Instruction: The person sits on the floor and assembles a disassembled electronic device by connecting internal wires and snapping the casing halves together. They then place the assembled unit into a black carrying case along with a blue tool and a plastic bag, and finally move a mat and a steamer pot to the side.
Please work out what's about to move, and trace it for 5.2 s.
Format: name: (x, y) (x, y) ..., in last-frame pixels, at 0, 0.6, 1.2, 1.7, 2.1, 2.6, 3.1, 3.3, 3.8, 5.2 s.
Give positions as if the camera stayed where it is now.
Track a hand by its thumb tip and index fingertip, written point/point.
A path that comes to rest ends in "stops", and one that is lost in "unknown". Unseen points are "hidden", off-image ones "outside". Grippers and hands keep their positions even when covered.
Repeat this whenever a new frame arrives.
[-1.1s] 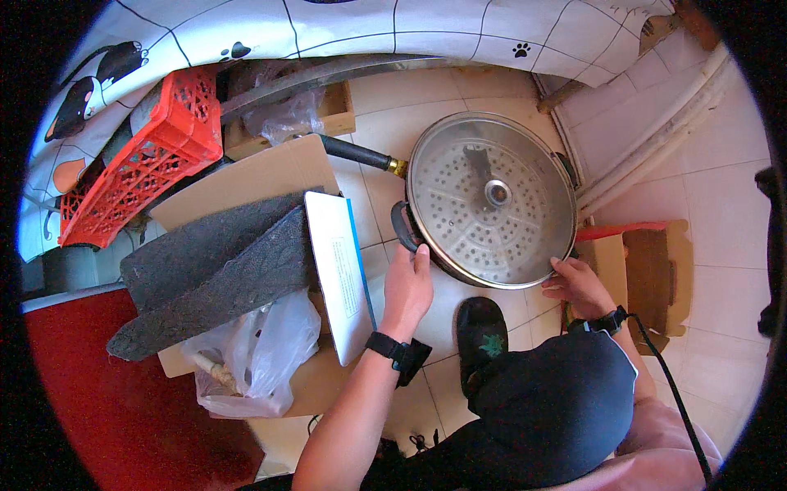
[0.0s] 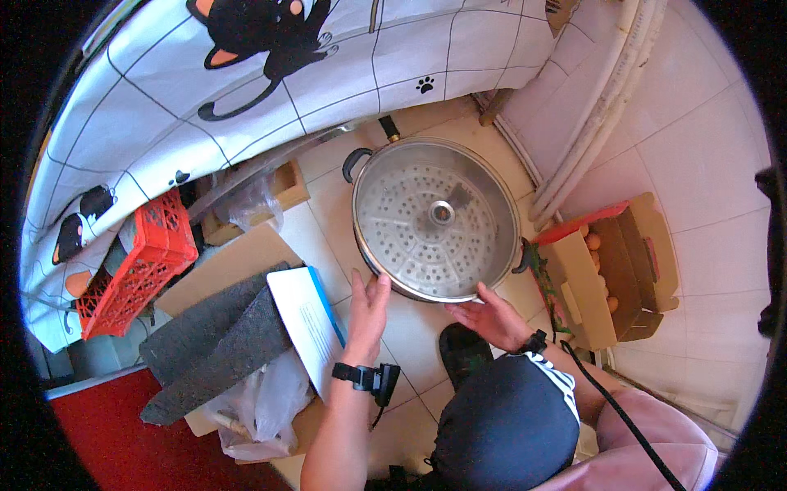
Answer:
steel steamer pot with glass lid: (437, 218) (430, 126) (424, 123) (427, 121) (430, 123) (430, 123) (433, 117) (433, 117) (433, 117) hidden
cardboard box holding a gray mat, plastic bag and white-blue package: (246, 344) (246, 344) (246, 344) (246, 344) (246, 344) (246, 344) (246, 344) (247, 345) (269, 318) (432, 204)
left hand: (388, 276)/(359, 271) (342, 334)/(330, 309) (305, 362)/(298, 343) (301, 368)/(290, 345) (305, 364)/(292, 341) (316, 364)/(303, 339) (189, 423)/(179, 413) (219, 433)/(217, 428) (250, 405)/(255, 404) (399, 286)/(400, 281)
right hand: (480, 283)/(457, 289) (451, 145)/(441, 161) (454, 117)/(446, 132) (449, 107)/(443, 122) (437, 117)/(434, 130) (436, 116)/(437, 131) (355, 280)/(352, 268) (316, 357)/(311, 290) (335, 330)/(311, 288) (531, 261)/(534, 226)

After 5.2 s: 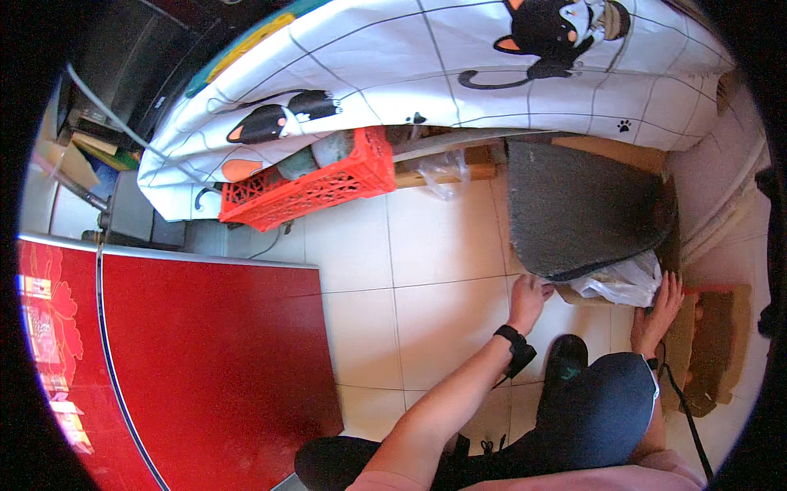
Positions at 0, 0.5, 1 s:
cardboard box holding a gray mat, plastic bag and white-blue package: (590, 223) (604, 214) (603, 225)
left hand: (541, 283)/(543, 278) (551, 302)/(543, 267) (364, 320)/(364, 318)
right hand: (648, 305)/(662, 275) (654, 277)/(675, 254) (651, 316)/(659, 304)

